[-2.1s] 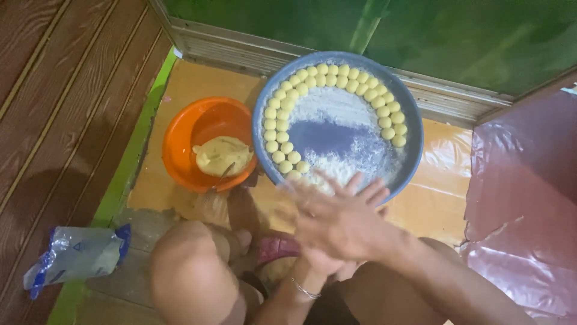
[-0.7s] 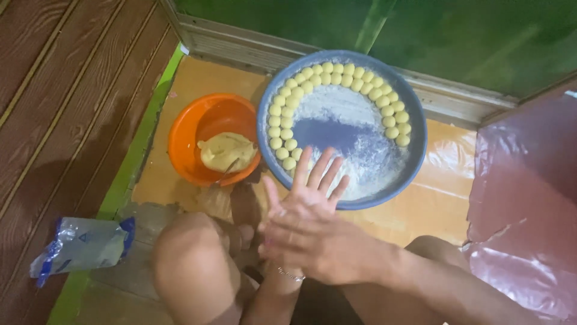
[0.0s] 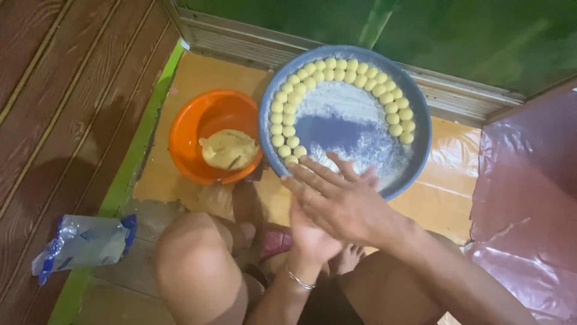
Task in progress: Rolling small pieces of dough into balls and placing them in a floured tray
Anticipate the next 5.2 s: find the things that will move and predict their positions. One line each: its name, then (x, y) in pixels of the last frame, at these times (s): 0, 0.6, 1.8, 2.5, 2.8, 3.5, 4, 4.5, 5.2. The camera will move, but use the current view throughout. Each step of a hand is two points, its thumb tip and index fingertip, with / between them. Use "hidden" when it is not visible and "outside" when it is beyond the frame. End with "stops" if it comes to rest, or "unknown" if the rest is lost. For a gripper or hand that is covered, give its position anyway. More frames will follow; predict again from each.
left hand: (301, 177)/(342, 161) (268, 184)/(317, 150) (258, 183)/(303, 153) (276, 189)/(325, 157) (277, 191)/(326, 157) (262, 183)/(310, 150) (270, 189)/(323, 150) (277, 186)/(330, 155) (268, 186)/(319, 153)
right hand: (306, 215)/(285, 191) (282, 264)/(255, 239) (291, 256)/(270, 228) (296, 222)/(279, 204) (284, 253)/(265, 230) (292, 251)/(277, 237) (285, 258)/(256, 237) (280, 243)/(258, 216) (293, 259)/(260, 237)

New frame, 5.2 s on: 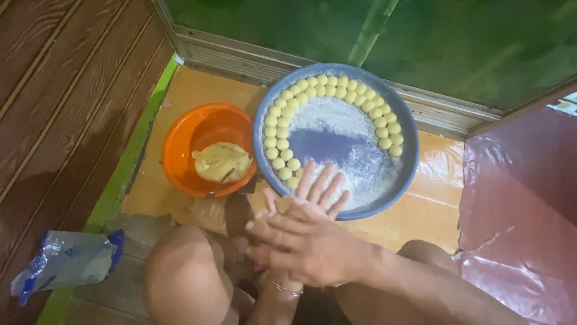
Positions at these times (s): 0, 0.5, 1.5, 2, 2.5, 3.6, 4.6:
left hand: (262, 193)/(312, 160) (281, 203)/(327, 166) (270, 188)/(323, 162) (256, 187)/(309, 161) (252, 190)/(299, 156) (261, 190)/(308, 160) (291, 177)/(316, 146)
right hand: (287, 266)/(254, 244) (279, 267)/(252, 242) (299, 225)/(280, 203) (297, 239)/(275, 220) (277, 249)/(255, 229) (295, 237)/(267, 215) (293, 262)/(267, 234)

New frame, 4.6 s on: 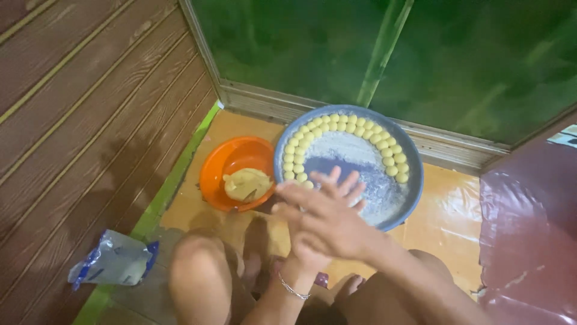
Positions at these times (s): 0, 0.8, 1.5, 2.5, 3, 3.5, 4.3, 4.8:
left hand: (298, 173)/(320, 155) (297, 130)/(340, 124) (286, 129)/(327, 125) (284, 135)/(330, 127) (308, 145)/(349, 141) (304, 137)/(344, 135) (298, 133)/(342, 134) (283, 128)/(330, 127)
right hand: (295, 235)/(277, 210) (302, 155)/(300, 128) (304, 164)/(296, 141) (274, 182)/(269, 160) (300, 170)/(299, 141) (305, 167)/(303, 144) (304, 168)/(304, 141) (304, 177)/(294, 157)

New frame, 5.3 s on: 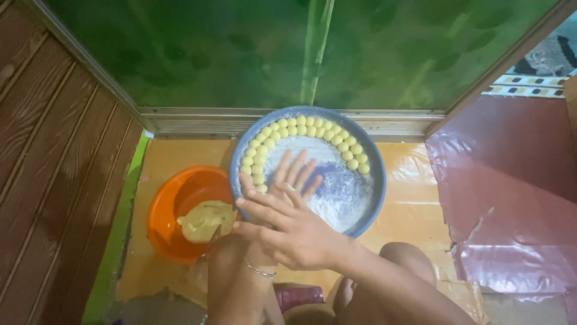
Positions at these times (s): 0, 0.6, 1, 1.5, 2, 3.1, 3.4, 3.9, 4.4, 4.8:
left hand: (245, 173)/(287, 149) (277, 176)/(316, 159) (269, 175)/(309, 156) (258, 173)/(299, 151) (236, 168)/(279, 152) (267, 171)/(306, 157) (260, 175)/(305, 155) (263, 178)/(310, 164) (289, 182)/(305, 150) (268, 170)/(312, 155)
right hand: (265, 240)/(243, 220) (278, 214)/(265, 182) (276, 211)/(266, 186) (285, 206)/(264, 183) (275, 224)/(255, 198) (290, 193)/(286, 168) (289, 206)/(270, 185) (328, 202)/(287, 160) (276, 233)/(260, 193) (318, 191)/(301, 152)

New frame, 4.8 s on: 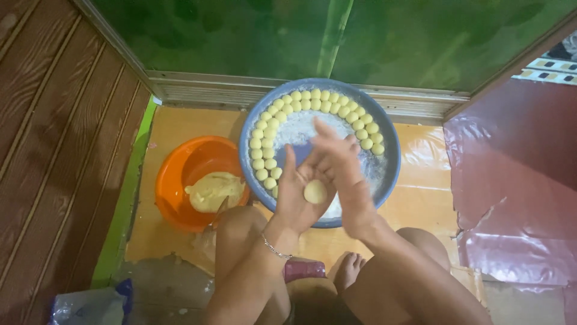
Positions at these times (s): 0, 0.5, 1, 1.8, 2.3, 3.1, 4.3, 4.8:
left hand: (282, 147)/(330, 133) (278, 142)/(324, 128) (290, 161)/(338, 144) (274, 158)/(322, 143) (276, 145)/(318, 132) (288, 147)/(331, 143) (278, 149)/(330, 137) (268, 151)/(323, 134)
right hand: (336, 170)/(320, 128) (284, 205)/(274, 166) (289, 199)/(276, 172) (303, 189)/(287, 157) (292, 190)/(278, 158) (355, 159)/(329, 134) (307, 209)/(289, 149) (297, 189)/(285, 150)

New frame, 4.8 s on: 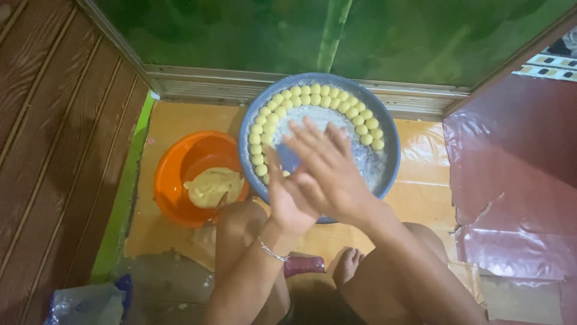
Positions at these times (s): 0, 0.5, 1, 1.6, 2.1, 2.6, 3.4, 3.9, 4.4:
small yellow dough ball: hidden hidden hidden hidden hidden (300, 191) (291, 187) (280, 182) (308, 166)
left hand: (265, 146)/(322, 128) (263, 149)/(323, 123) (310, 169)/(316, 147) (262, 153)/(322, 128) (301, 165)/(333, 144) (249, 143)/(317, 122) (237, 137)/(303, 112) (223, 137)/(279, 114) (241, 133)/(281, 119)
right hand: (295, 185)/(283, 146) (278, 216)/(255, 194) (294, 206)/(269, 179) (273, 233)/(251, 204) (292, 195)/(272, 167) (339, 167)/(307, 126) (304, 189)/(282, 145) (291, 193)/(277, 170) (307, 177)/(298, 158)

